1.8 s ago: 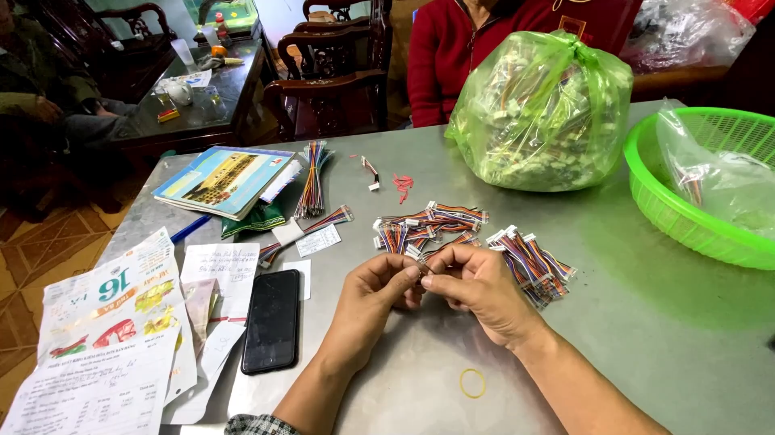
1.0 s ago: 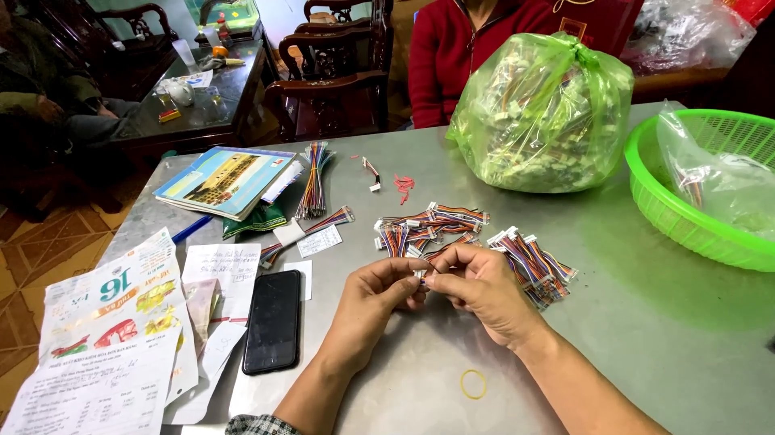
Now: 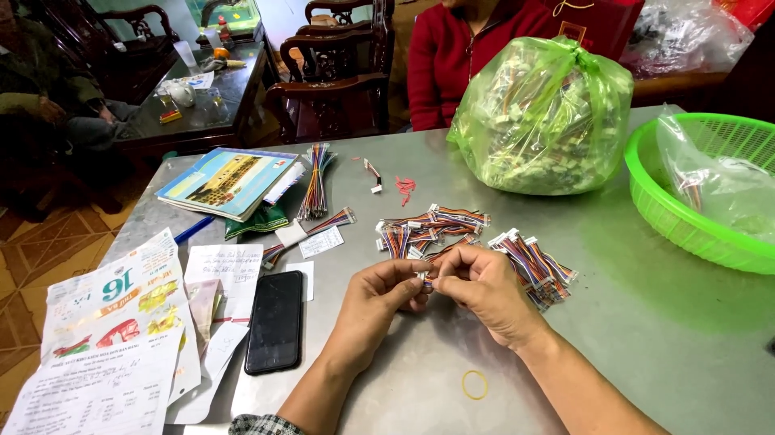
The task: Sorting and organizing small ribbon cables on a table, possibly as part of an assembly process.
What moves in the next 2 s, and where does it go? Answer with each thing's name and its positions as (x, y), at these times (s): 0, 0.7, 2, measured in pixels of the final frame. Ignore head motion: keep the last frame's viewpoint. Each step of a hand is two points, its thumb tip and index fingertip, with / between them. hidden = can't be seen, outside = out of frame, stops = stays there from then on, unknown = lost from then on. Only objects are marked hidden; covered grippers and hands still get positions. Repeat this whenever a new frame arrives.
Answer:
small multicolored ribbon cable with white connectors: (426, 275) (426, 276) (408, 278)
left hand: (422, 280)/(434, 270) (422, 280)/(433, 269) (412, 284)/(412, 271)
right hand: (435, 282)/(443, 283) (432, 282)/(442, 282) (471, 256)/(471, 224)

